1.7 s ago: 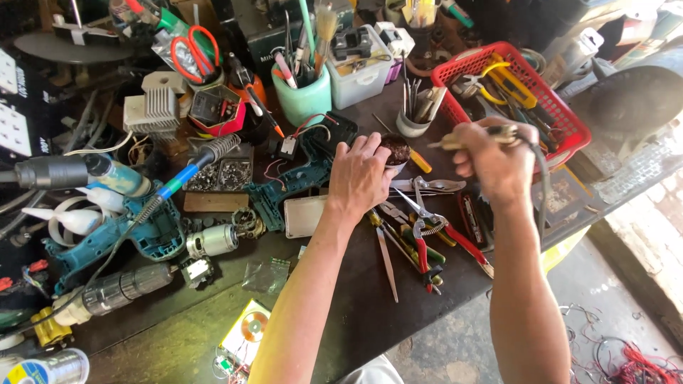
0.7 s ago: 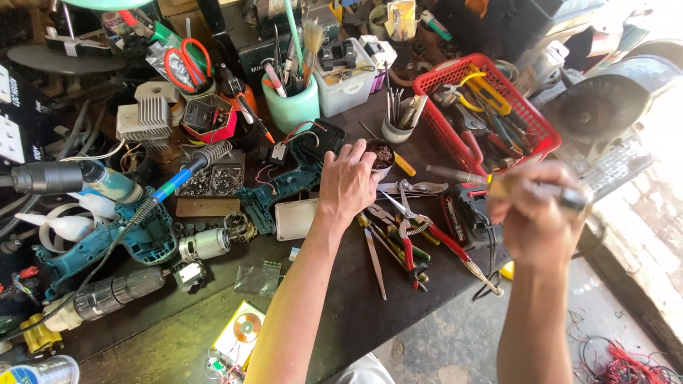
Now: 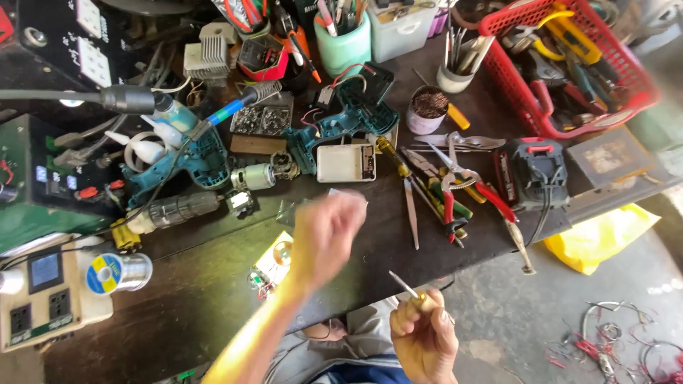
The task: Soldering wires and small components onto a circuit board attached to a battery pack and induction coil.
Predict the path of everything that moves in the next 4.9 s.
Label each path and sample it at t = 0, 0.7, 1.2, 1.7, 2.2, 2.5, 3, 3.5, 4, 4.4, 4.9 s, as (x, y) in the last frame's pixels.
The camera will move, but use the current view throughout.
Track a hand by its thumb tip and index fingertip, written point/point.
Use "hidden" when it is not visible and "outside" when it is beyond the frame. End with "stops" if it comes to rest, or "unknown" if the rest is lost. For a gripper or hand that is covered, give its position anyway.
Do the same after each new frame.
soldering iron with yellowish handle: (423, 303) (344, 366) (337, 367) (336, 367) (341, 364) (345, 362) (342, 363) (323, 350) (364, 364) (407, 352) (419, 362)
left hand: (358, 208)/(365, 220) (347, 372)/(343, 347) (342, 367)/(330, 371) (345, 364)/(329, 371) (347, 359)/(327, 372) (350, 357)/(327, 369) (346, 365)/(337, 350) (323, 359)/(330, 339) (358, 372)/(368, 344) (406, 359)/(412, 336) (425, 373)/(430, 352)
right hand: (439, 311)/(430, 298) (373, 357)/(345, 362) (367, 364)/(345, 361) (363, 359)/(338, 362) (369, 357)/(348, 366) (372, 357)/(356, 365) (368, 361)/(339, 366) (371, 377)/(368, 382) (391, 376)/(385, 355) (420, 374)/(415, 344) (424, 376)/(423, 348)

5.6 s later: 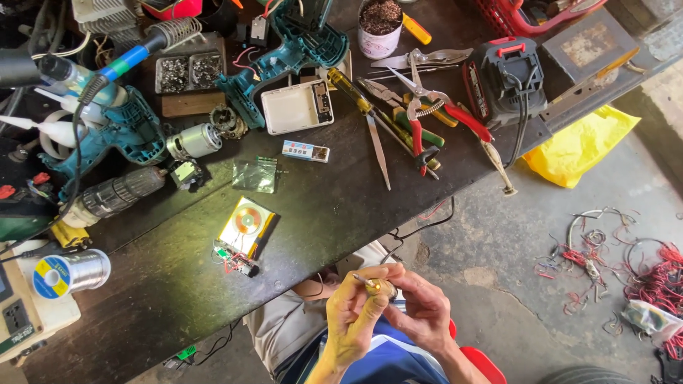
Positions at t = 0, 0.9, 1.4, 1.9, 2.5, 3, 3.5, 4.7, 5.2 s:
soldering iron with yellowish handle: (378, 288) (375, 286) (366, 283) (361, 282) (359, 281) (357, 280) (355, 278) (207, 93) (204, 98)
left hand: (380, 294)/(386, 273) (385, 293)/(371, 282) (384, 287)/(363, 282) (379, 284)/(358, 279) (375, 285)/(357, 276) (371, 284)/(354, 277) (370, 282)/(353, 276) (300, 267)/(299, 273) (295, 266)/(295, 273)
right hand: (382, 307)/(388, 278) (382, 306)/(376, 281) (377, 305)/(371, 312) (374, 304)/(369, 315) (370, 302)/(362, 304) (368, 303)/(362, 299) (369, 301)/(361, 304) (208, 103)/(214, 84) (206, 106)/(214, 91)

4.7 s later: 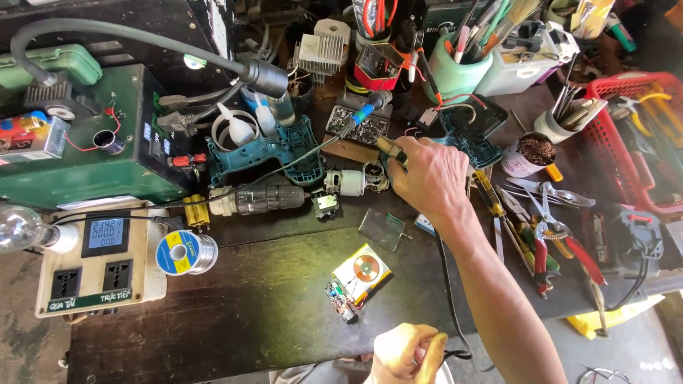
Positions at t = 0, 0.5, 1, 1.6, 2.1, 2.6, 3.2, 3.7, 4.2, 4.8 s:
soldering iron with yellowish handle: (395, 151) (387, 153) (387, 157) (388, 158) (404, 163) (420, 187) (389, 172) (392, 168) (399, 169) (449, 223)
right hand: (395, 160)/(402, 146) (389, 161)/(396, 151) (390, 167)/(395, 153) (391, 171)/(394, 153) (405, 170)/(406, 163) (434, 196)/(424, 193) (405, 182)/(387, 164) (405, 181)/(390, 161) (406, 188)/(409, 170) (456, 247)/(458, 221)

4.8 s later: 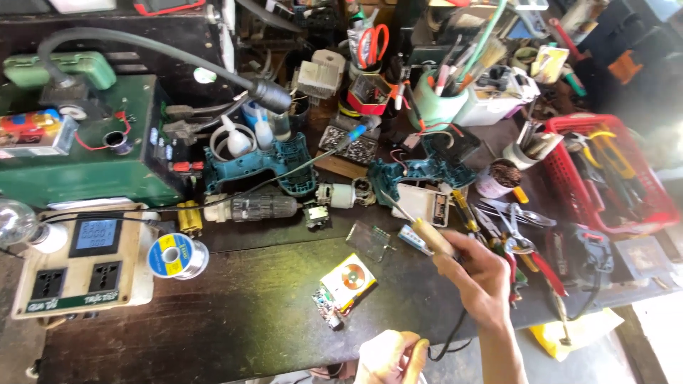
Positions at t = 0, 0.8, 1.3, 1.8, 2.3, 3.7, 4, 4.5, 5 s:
soldering iron with yellowish handle: (431, 236) (555, 198) (544, 186) (581, 176) (546, 191) (549, 189) (609, 208) (514, 356) outside
left hand: (422, 340)/(423, 346) (520, 293)/(513, 294) (496, 195)/(499, 175) (493, 192)/(495, 178) (495, 196)/(497, 179) (493, 201)/(497, 185) (491, 202)/(497, 183) (479, 256)/(476, 274) outside
right hand: (437, 258)/(439, 234) (566, 208)/(558, 193) (561, 200)/(541, 199) (589, 192)/(586, 182) (560, 210)/(550, 207) (558, 207)/(549, 201) (611, 220)/(616, 207) (531, 379)/(513, 356) outside

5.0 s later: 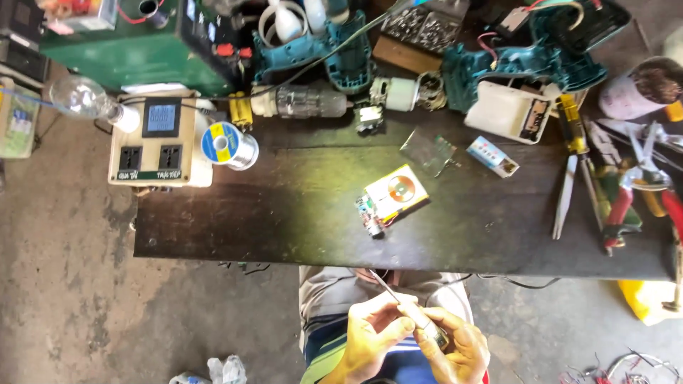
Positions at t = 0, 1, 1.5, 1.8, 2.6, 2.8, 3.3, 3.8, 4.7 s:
soldering iron with yellowish handle: (418, 318) (429, 311) (471, 328) (488, 288) (453, 237) (449, 232) (443, 230) stops
left hand: (413, 322)/(415, 301) (425, 317)/(438, 310) (466, 327)/(477, 316) (427, 298)/(428, 278) (368, 214)/(367, 206) stops
right hand: (417, 328)/(426, 310) (503, 369)/outside (482, 335)/(498, 314) (534, 314)/(504, 282) (438, 230)/(444, 230) (436, 229)/(442, 227) (430, 229)/(435, 225) stops

